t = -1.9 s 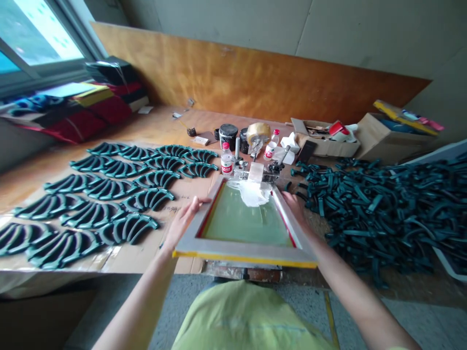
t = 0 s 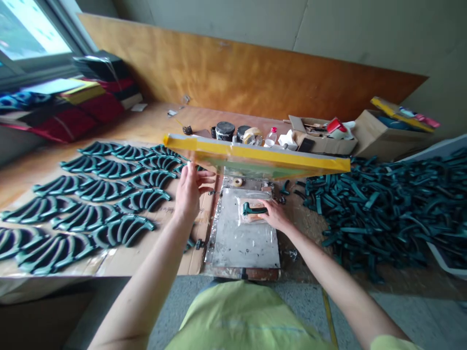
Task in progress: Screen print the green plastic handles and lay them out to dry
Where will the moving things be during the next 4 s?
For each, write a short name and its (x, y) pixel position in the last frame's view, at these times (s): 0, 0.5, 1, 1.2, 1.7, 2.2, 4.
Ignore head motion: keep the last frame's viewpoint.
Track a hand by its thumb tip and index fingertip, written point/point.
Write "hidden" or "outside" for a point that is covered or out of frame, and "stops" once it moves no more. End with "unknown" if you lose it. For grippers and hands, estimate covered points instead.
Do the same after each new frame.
screen printing frame with yellow tape: (252, 163) (252, 162) (252, 162) (252, 162) (255, 161) (240, 230) (253, 162)
green plastic handle: (253, 209) (211, 230) (164, 254) (168, 255) hidden hidden hidden
green plastic handle: hidden hidden (302, 198) (291, 197) (251, 209) hidden (252, 209)
left hand: (193, 165)/(204, 167) (181, 245)/(189, 250) (163, 250)/(163, 263) (162, 233)/(163, 243) (188, 162)/(199, 171) (204, 219)/(205, 214) (187, 160)/(206, 166)
right hand: (261, 212)/(259, 202) (284, 200)/(278, 200) (303, 199)/(300, 187) (288, 198)/(290, 193) (251, 213)/(251, 200) (276, 187)/(276, 176) (265, 203)/(266, 196)

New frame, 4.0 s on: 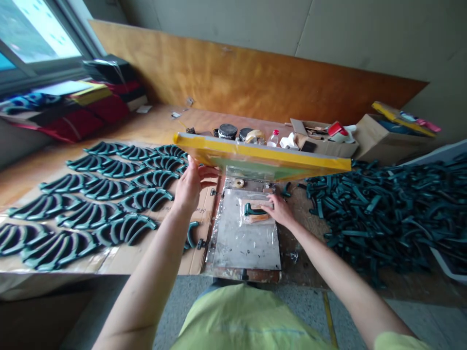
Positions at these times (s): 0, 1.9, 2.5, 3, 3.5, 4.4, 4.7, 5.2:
screen printing frame with yellow tape: (257, 162) (266, 167) (266, 167) (266, 167) (249, 215) (242, 228) (242, 228) hidden
small wooden squeegee: (259, 174) (259, 174) (259, 174) (259, 174) (259, 174) (261, 206) (255, 210) (257, 173)
green plastic handle: (254, 210) (146, 260) hidden hidden hidden hidden hidden hidden
row of nested green handles: (190, 235) (171, 241) (192, 184) (191, 181) (192, 185) stops
green plastic handle: hidden (304, 209) (280, 210) (252, 210) hidden hidden hidden hidden
left hand: (193, 160)/(210, 166) (191, 238)/(177, 243) (205, 189)/(195, 186) (202, 183)/(199, 181) (201, 189)/(211, 196) (214, 220)/(212, 213) (214, 220)/(212, 213) unknown
right hand: (267, 204)/(268, 197) (308, 208)/(305, 208) (277, 215)/(279, 211) (256, 215)/(249, 210) (274, 200)/(271, 196) (264, 211)/(257, 214) (260, 211)/(252, 213) (272, 171)/(274, 159)

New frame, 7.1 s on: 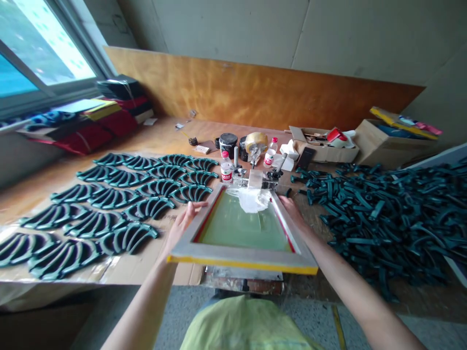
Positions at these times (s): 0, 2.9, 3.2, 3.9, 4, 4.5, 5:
screen printing frame with yellow tape: (244, 225) (250, 169) (250, 169) (245, 220) (240, 234) stops
small wooden squeegee: (255, 179) (255, 179) (255, 179) (255, 179) (255, 179) (251, 208) (253, 221)
green plastic handle: hidden (322, 218) (278, 209) hidden hidden hidden hidden
left hand: (194, 204)/(205, 206) (181, 244)/(178, 259) (186, 213)/(189, 219) (196, 202)/(206, 205) (203, 219)/(207, 216) (210, 232)/(209, 225) (211, 231)/(210, 226)
right hand: (274, 206)/(269, 202) (324, 215)/(319, 214) (275, 214)/(274, 207) (272, 210)/(268, 204) (277, 197)/(274, 190) (257, 212)/(254, 213) (259, 221)/(253, 223)

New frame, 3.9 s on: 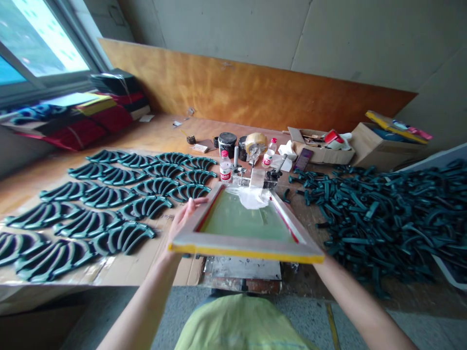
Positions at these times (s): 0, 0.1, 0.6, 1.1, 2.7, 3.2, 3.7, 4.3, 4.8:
screen printing frame with yellow tape: (246, 220) (241, 234) (239, 236) (239, 237) (244, 167) (247, 167) (242, 226) (240, 237) (240, 237)
small wooden squeegee: (257, 178) (257, 178) (252, 208) (253, 221) hidden hidden (254, 180) (256, 214) (254, 218)
green plastic handle: hidden hidden hidden hidden (326, 221) (251, 217) hidden hidden hidden
left hand: (197, 202)/(206, 205) (203, 219)/(207, 216) (210, 232)/(208, 224) (211, 231)/(208, 225) unknown
right hand: (271, 210)/(267, 204) (276, 197)/(273, 190) (257, 212)/(253, 213) (258, 221)/(252, 222) (323, 224)/(318, 221) (254, 221)/(251, 219) (273, 210)/(268, 208) (259, 215)/(252, 218) (256, 219)/(250, 220)

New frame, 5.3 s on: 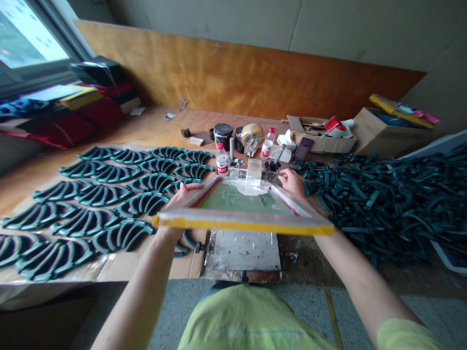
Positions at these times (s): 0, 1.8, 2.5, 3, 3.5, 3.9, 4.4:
screen printing frame with yellow tape: (243, 202) (243, 165) (239, 231) (240, 229) (239, 231) (241, 225) (259, 165)
small wooden squeegee: (255, 169) hidden (253, 179) (254, 212) (254, 201) (255, 166) (255, 166)
left hand: (185, 185)/(201, 188) (183, 173)/(192, 177) (206, 222)/(203, 213) (209, 226)/(206, 218) (209, 225)/(206, 218) (195, 203)/(203, 205) (210, 188)/(216, 193)
right hand: (277, 178)/(275, 173) (256, 213)/(251, 210) (263, 186)/(261, 174) (259, 211)/(254, 215) (254, 206)/(247, 202) (268, 175)/(268, 163) (260, 213)/(260, 211)

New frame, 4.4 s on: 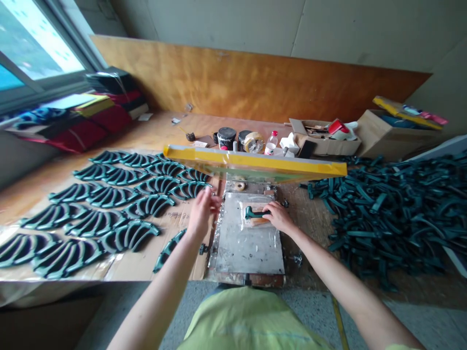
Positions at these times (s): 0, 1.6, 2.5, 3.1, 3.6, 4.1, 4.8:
green plastic handle: hidden (183, 245) (184, 235) hidden hidden hidden hidden
green plastic handle: (173, 250) (173, 250) (174, 240) hidden hidden hidden hidden
green plastic handle: (161, 261) (161, 261) (162, 248) hidden hidden hidden hidden
green plastic handle: (255, 214) (159, 273) (150, 259) hidden hidden hidden hidden
row of nested green handles: (171, 249) (171, 249) (176, 240) (191, 209) (243, 209) stops
bunch of loose green handles: hidden hidden hidden (373, 252) (373, 252) (360, 245) (322, 228)
left hand: (215, 190)/(221, 195) (166, 264)/(170, 276) (196, 238)/(181, 241) (203, 214)/(191, 210) (295, 237)/(295, 222) (359, 281)/(370, 265) (304, 237)/(309, 231)
right hand: (264, 216)/(263, 214) (286, 221)/(282, 219) (297, 222)/(292, 221) (355, 248)/(350, 246) (410, 269)/(410, 271) (378, 242)/(382, 244) (327, 225)/(331, 219)

